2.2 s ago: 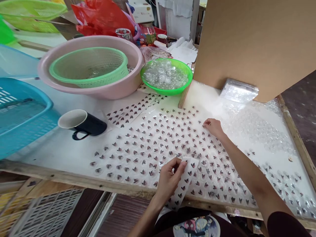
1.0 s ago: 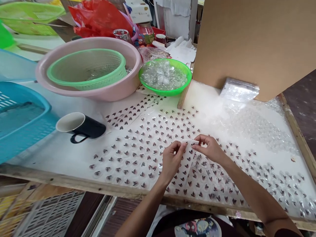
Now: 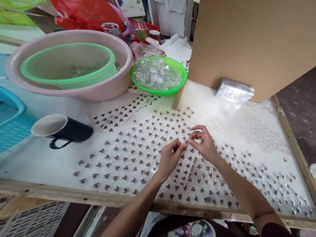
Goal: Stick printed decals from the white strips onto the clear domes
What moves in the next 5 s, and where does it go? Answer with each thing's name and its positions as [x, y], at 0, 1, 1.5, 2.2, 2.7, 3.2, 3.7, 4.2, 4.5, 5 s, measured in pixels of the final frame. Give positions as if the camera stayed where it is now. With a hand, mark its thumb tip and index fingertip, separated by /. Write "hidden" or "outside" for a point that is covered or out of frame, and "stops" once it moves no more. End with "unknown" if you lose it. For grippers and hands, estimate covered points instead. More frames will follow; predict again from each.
white strip of printed decals: [185, 165] [184, 165] [184, 165] [185, 165] [185, 165] [183, 165] [183, 164] [186, 163] [188, 159] [187, 159]
right hand: [188, 141]/[192, 130] [201, 116]/[201, 108] [210, 118]/[209, 110] [208, 130]/[208, 131] [207, 132]/[208, 131] [192, 147]/[194, 144] [194, 144]/[194, 143] [189, 141]/[195, 131] [207, 122]/[215, 115] [206, 125]/[208, 116]

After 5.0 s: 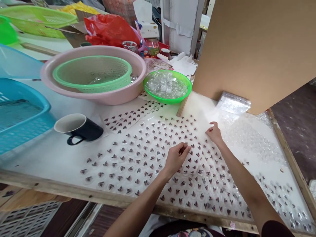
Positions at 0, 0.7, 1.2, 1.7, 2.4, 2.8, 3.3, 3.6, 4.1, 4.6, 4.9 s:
white strip of printed decals: [190, 161] [189, 161] [189, 160] [190, 161] [190, 160] [189, 159] [190, 159] [189, 158] stops
left hand: [191, 147]/[187, 154] [190, 146]/[186, 153] [190, 146]/[189, 148] [190, 146]/[188, 149] [190, 146]/[189, 149] [190, 145]/[189, 148] [190, 145]/[189, 148] [190, 145]/[188, 148] [190, 145]/[188, 148] [187, 142]/[182, 143] [188, 142]/[183, 144]
right hand: [208, 132]/[210, 124] [205, 130]/[206, 124] [196, 145]/[199, 135] [215, 135]/[214, 136] [211, 135]/[210, 137] [208, 138]/[206, 137] [211, 139]/[207, 138] [214, 139]/[211, 137] [207, 145]/[204, 139] [203, 158]/[200, 148] [219, 154]/[220, 145]

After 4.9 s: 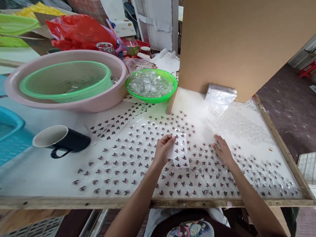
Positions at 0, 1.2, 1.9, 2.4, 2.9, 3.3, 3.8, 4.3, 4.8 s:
white strip of printed decals: [180, 151] [177, 155] [173, 151] [173, 151] [174, 150] [180, 152] [199, 157] [196, 156] [195, 155]
left hand: [177, 137]/[174, 140] [173, 139]/[171, 142] [172, 136]/[169, 138] [172, 136]/[168, 138] [173, 136]/[169, 137] [179, 139]/[174, 140] [199, 143]/[198, 144] [197, 143]/[191, 149] [196, 143]/[190, 151]
right hand: [211, 144]/[212, 136] [191, 174]/[187, 162] [191, 148]/[191, 136] [199, 125]/[199, 119] [203, 134]/[201, 126] [214, 128]/[209, 126] [207, 146]/[207, 151] [205, 144]/[205, 145] [201, 142]/[205, 135]

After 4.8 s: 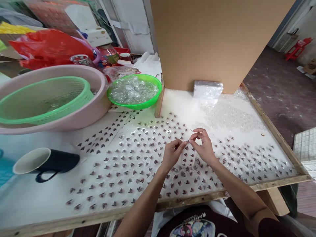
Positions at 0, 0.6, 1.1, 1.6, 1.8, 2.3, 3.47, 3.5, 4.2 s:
left hand: [186, 142]/[182, 150] [181, 138]/[178, 147] stops
right hand: [190, 140]/[193, 132] [215, 133]/[218, 128] [212, 135]/[215, 128] [211, 137]/[212, 129] [212, 138]/[211, 129] [212, 137]/[212, 128] [213, 134]/[214, 127] stops

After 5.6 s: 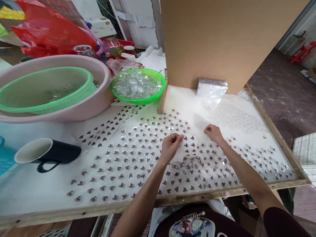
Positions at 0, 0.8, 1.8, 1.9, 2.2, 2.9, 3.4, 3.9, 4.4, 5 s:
white strip of printed decals: [185, 148] [185, 148] [184, 153] [184, 153] [184, 151] [183, 151] [183, 151] [183, 151] [182, 151] [181, 153]
right hand: [206, 130]/[205, 131] [193, 141]/[193, 137] [188, 135]/[192, 127] [189, 134]/[194, 127] [208, 120]/[217, 115] [211, 127]/[212, 120] [208, 125]/[208, 125] [203, 127]/[203, 128] [197, 131]/[198, 134] [190, 137]/[191, 136]

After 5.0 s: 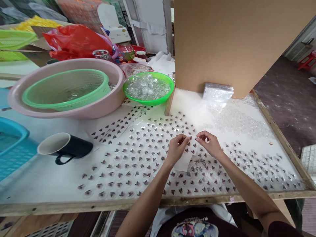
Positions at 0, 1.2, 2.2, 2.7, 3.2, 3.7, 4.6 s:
white strip of printed decals: [187, 154] [186, 152] [184, 147] stops
right hand: [196, 138]/[197, 138] [193, 137]/[195, 129] [206, 126]/[208, 119] [203, 128]/[203, 120] [208, 121]/[208, 120] [207, 126]/[206, 126] [192, 136]/[195, 138]

